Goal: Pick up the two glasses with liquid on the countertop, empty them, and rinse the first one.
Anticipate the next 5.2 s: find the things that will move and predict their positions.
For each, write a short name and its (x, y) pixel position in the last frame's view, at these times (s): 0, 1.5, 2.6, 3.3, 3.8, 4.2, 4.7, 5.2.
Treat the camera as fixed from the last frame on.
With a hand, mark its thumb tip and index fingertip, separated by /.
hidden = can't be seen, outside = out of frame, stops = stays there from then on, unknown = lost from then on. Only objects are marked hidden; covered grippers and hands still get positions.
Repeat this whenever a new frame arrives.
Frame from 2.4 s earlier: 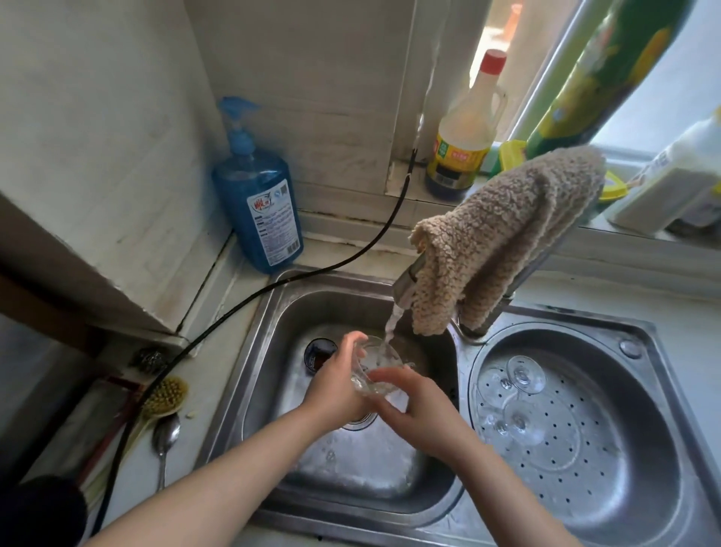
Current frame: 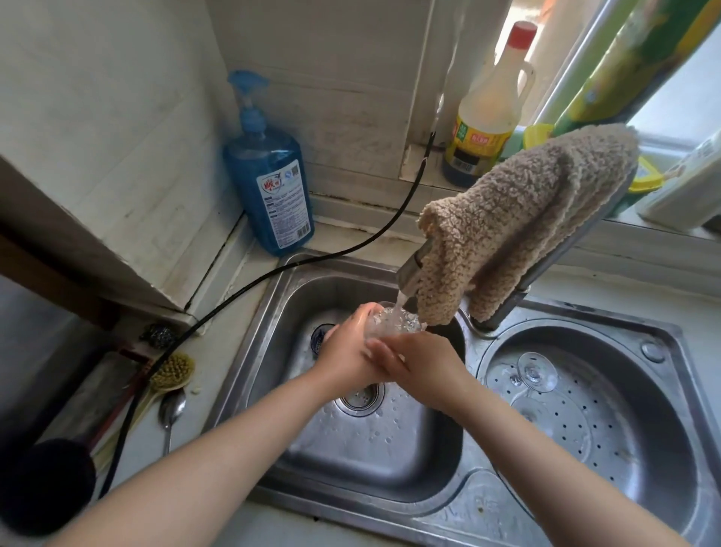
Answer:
clear glass tumbler: (391, 330) (375, 331) (379, 351) (401, 358) (390, 355) (380, 338) (387, 333) (385, 336)
left hand: (405, 363)/(389, 311) (397, 365)/(382, 312) (363, 294)/(361, 334) (402, 299)/(392, 336) (390, 340)/(403, 341) (368, 320)/(382, 312) (404, 396)/(376, 303) (397, 374)/(387, 298)
right hand: (367, 338)/(383, 361) (377, 340)/(390, 361) (380, 303)/(369, 297) (387, 321)/(374, 332) (409, 331)/(400, 311) (379, 382)/(380, 367) (359, 352)/(362, 365) (391, 380)/(370, 351)

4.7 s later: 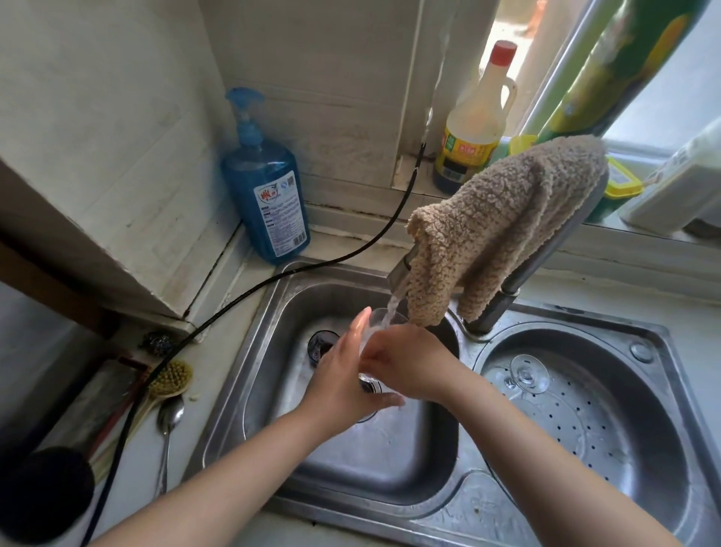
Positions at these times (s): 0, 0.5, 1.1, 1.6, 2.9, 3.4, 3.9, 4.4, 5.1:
clear glass tumbler: (381, 336) (379, 339) (383, 335) (370, 359) (389, 352) (386, 356) (374, 353) (366, 344) (367, 343)
left hand: (398, 398)/(370, 307) (391, 376)/(380, 302) (387, 377)/(375, 306) (395, 362)/(386, 337) (385, 297)/(374, 332) (382, 296)/(375, 334) (362, 343)/(380, 333) (365, 312)/(383, 320) (367, 319)/(372, 315)
right hand: (354, 354)/(357, 367) (385, 382)/(365, 354) (373, 376)/(356, 352) (371, 331)/(382, 355) (389, 317)/(383, 327) (385, 324)/(363, 336) (394, 333)/(383, 317) (389, 371)/(369, 363) (370, 374)/(378, 377)

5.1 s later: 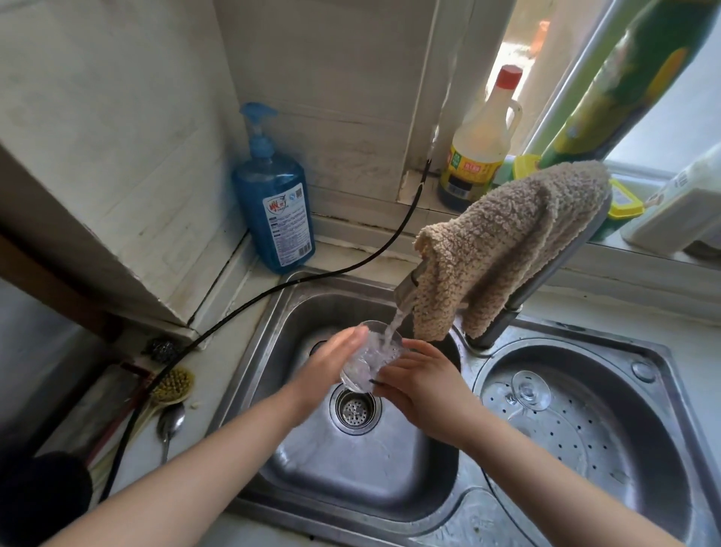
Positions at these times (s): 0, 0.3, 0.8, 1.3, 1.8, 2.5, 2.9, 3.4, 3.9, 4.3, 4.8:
clear glass tumbler: (371, 355) (374, 358) (374, 348) (370, 359) (369, 359) (391, 366) (380, 359) (379, 342) (381, 348) (388, 342) (390, 339)
left hand: (372, 332)/(376, 328) (402, 411)/(352, 320) (390, 386)/(371, 325) (393, 398)/(373, 338) (364, 321)/(371, 346) (383, 309)/(380, 343) (361, 317)/(404, 344) (370, 314)/(386, 327) (399, 382)/(380, 320) stops
right hand: (374, 387)/(381, 390) (374, 383)/(390, 391) (385, 405)/(371, 378) (382, 387)/(377, 386) (385, 339)/(372, 338) (384, 321)/(360, 348) (396, 324)/(389, 331) (365, 363)/(363, 364) (378, 389)/(375, 391) (376, 390)/(348, 356) (396, 390)/(354, 352)

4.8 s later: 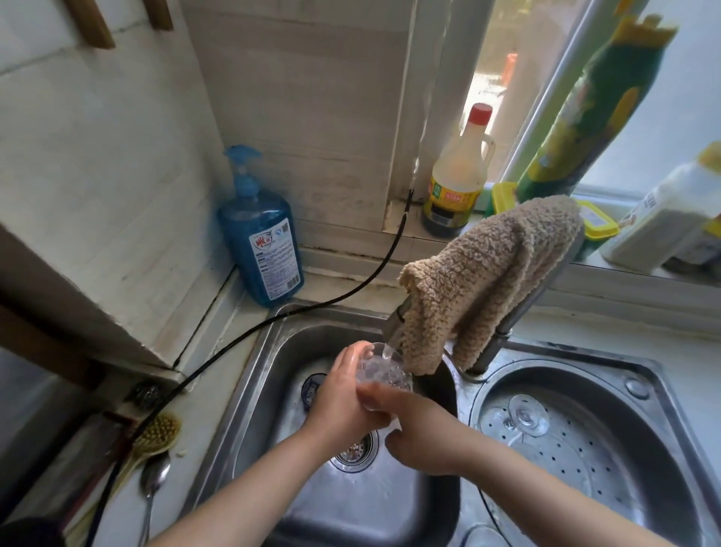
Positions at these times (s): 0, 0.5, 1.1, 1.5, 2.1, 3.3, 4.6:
clear glass tumbler: (382, 372) (379, 382) (378, 401) (353, 399) (360, 407) (374, 395) (376, 367)
left hand: (390, 421)/(371, 348) (393, 422)/(372, 356) (365, 365)/(380, 378) (335, 359)/(342, 372) (345, 365)/(350, 387) (366, 341)/(351, 377) (384, 400)/(367, 335)
right hand: (390, 427)/(346, 389) (387, 436)/(370, 418) (383, 358)/(382, 373) (352, 370)/(351, 374) (363, 386)/(358, 364) (382, 355)/(373, 366) (358, 387)/(354, 397)

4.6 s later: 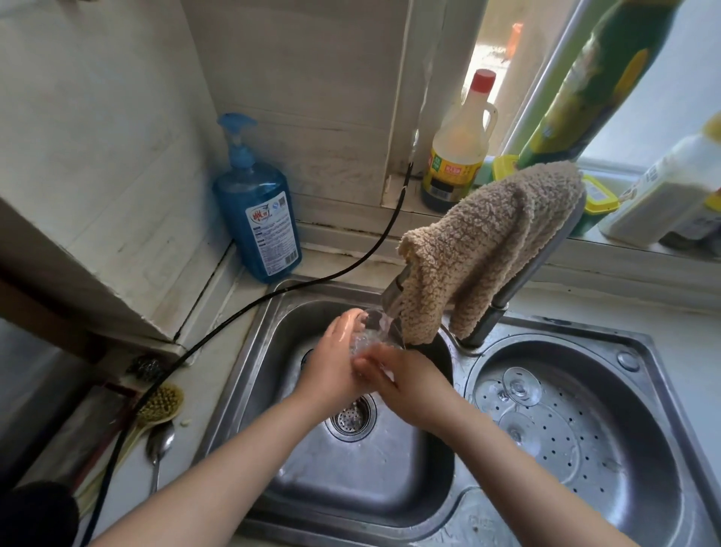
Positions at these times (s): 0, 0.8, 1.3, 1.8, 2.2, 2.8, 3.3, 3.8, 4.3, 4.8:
clear glass tumbler: (374, 337) (371, 350) (375, 359) (370, 375) (365, 380) (368, 379) (367, 350) (372, 352) (353, 342) (378, 341)
left hand: (381, 369)/(365, 308) (399, 389)/(379, 340) (389, 345)/(405, 362) (360, 323)/(393, 360) (359, 322)/(385, 348) (356, 325)/(370, 333) (382, 387)/(361, 311) (401, 390)/(363, 312) (330, 343)/(363, 358) (389, 351)/(374, 321)
right hand: (356, 356)/(353, 366) (367, 347)/(397, 382) (392, 324)/(398, 354) (369, 318)/(369, 332) (365, 317)/(381, 349) (348, 330)/(373, 359) (358, 356)/(352, 356) (368, 380)/(392, 337) (333, 365)/(365, 312) (368, 368)/(375, 342)

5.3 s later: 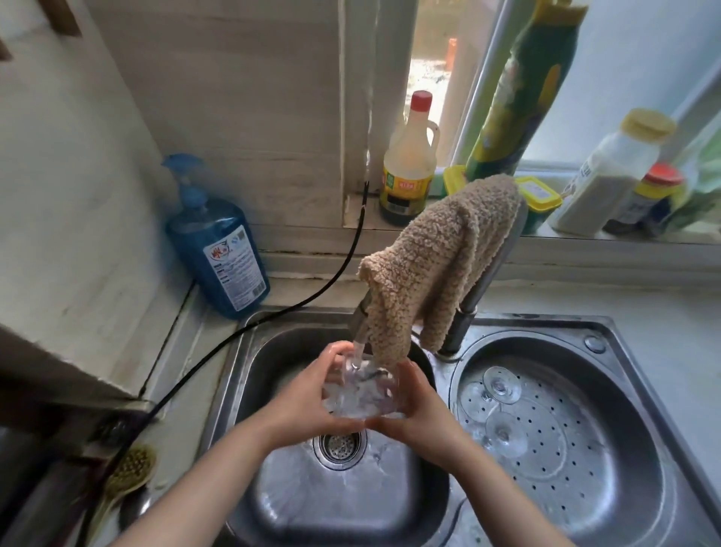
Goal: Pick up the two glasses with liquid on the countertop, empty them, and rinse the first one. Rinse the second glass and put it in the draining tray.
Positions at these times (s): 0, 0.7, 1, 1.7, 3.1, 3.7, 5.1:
clear glass tumbler: (360, 387) (350, 380) (380, 413) (582, 387) (532, 390) stops
dark-rimmed small glass: (296, 394) (296, 394) (296, 394) (296, 394) (304, 398) (352, 418) (348, 410)
left hand: (372, 427)/(361, 346) (356, 402)/(323, 346) (382, 452)/(362, 371) (468, 460)/(452, 390) (310, 442)/(293, 417) (362, 442)/(346, 393) (355, 431)/(344, 377)
right hand: (361, 426)/(378, 363) (333, 409)/(363, 353) (364, 439)/(400, 377) (550, 407)/(577, 369) (318, 422)/(311, 420) (368, 450)/(354, 447) (360, 426)/(352, 432)

